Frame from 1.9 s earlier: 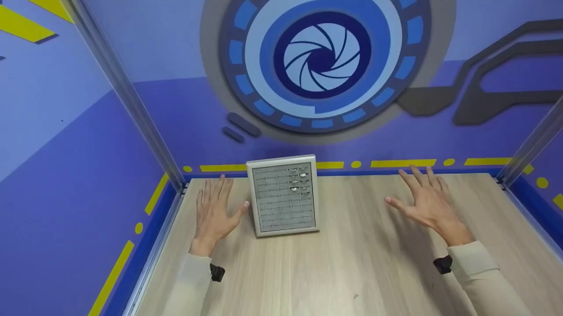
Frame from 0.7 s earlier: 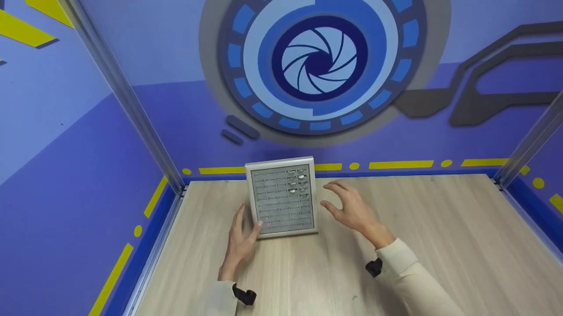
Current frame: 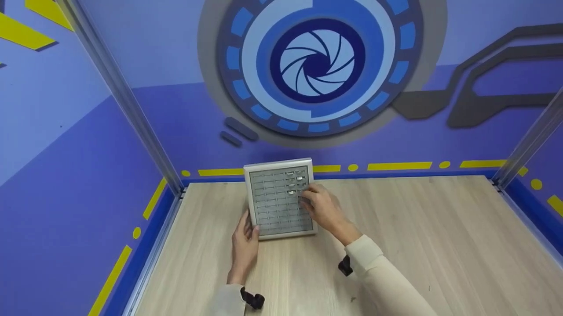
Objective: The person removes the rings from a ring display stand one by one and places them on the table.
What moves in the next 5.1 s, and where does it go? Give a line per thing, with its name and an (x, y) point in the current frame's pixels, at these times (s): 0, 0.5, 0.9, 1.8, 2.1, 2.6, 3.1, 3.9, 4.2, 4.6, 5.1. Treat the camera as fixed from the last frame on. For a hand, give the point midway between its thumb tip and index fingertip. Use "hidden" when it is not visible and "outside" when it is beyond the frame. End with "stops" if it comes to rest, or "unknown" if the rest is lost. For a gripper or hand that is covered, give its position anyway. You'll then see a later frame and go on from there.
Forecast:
gold ring: (302, 196) (301, 196) (301, 196) (318, 198) (329, 203) (338, 212) (342, 218) (345, 226) (345, 225) (345, 226) hidden
right hand: (304, 202) (304, 201) (304, 201) (321, 203) (332, 209) (341, 219) (345, 223) (349, 230) (349, 229) (347, 224) (330, 206)

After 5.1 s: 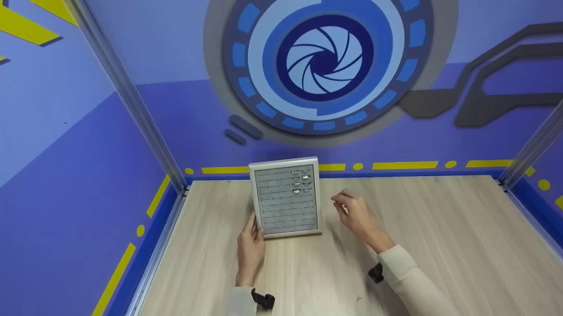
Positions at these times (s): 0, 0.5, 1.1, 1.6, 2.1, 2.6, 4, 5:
thin silver ring: (306, 190) (306, 190) (307, 190) (306, 190) (307, 190) (313, 192) (346, 202) (360, 219)
right hand: (336, 205) (318, 196) (310, 193) (311, 193) (311, 195) (316, 198) (348, 205) (362, 220)

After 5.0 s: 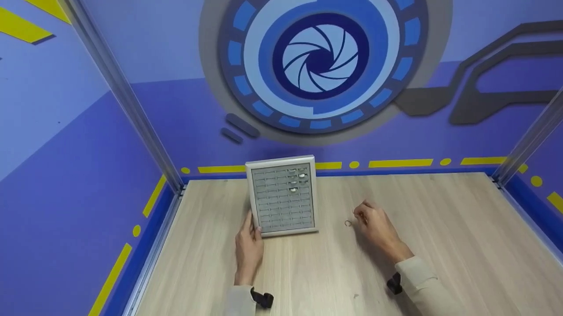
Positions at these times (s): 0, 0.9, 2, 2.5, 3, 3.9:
right hand: (359, 218) (360, 224) (362, 227) (358, 219) (342, 201) (313, 189)

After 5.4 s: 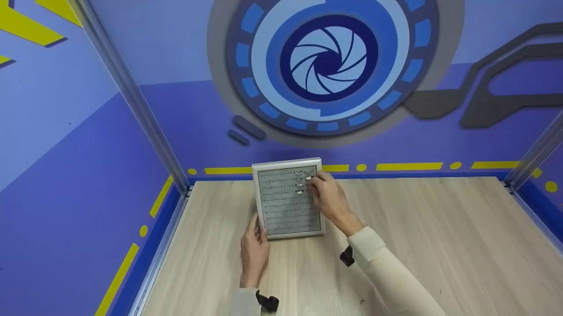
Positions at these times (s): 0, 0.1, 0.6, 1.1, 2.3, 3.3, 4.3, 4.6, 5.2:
slim metal ring: (309, 183) (309, 184) (309, 184) (310, 185) (338, 193) (362, 210) (373, 225) stops
right hand: (313, 188) (313, 189) (314, 190) (315, 192) (341, 200) (365, 217) (376, 229) stops

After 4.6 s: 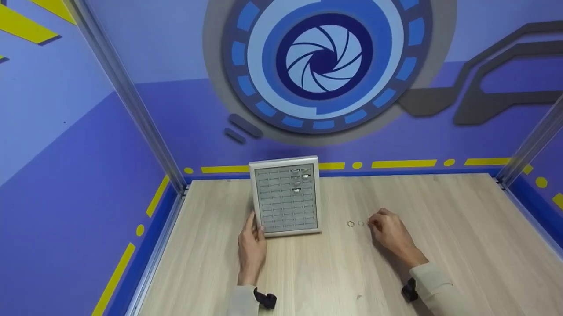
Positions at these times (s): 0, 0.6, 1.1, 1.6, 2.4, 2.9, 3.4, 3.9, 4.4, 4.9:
right hand: (372, 227) (372, 227) (373, 227) (364, 212) (332, 190) (316, 183) (308, 180) stops

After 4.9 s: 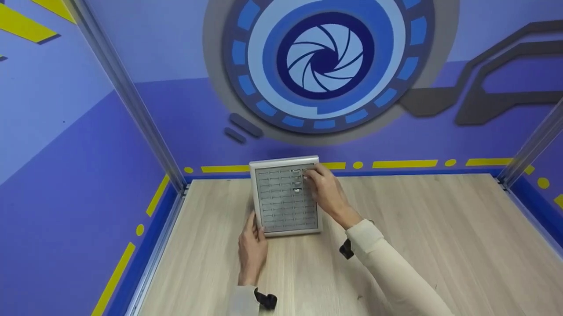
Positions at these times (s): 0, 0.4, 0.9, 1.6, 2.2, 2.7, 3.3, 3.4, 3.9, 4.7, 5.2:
wide shiny ring: (305, 176) (304, 177) (311, 183) (324, 192) (336, 203) (344, 214) (350, 224) (351, 227) (352, 232) stops
right hand: (309, 179) (307, 181) (315, 188) (327, 199) (340, 210) (348, 220) (354, 230) (355, 231) (357, 237) stops

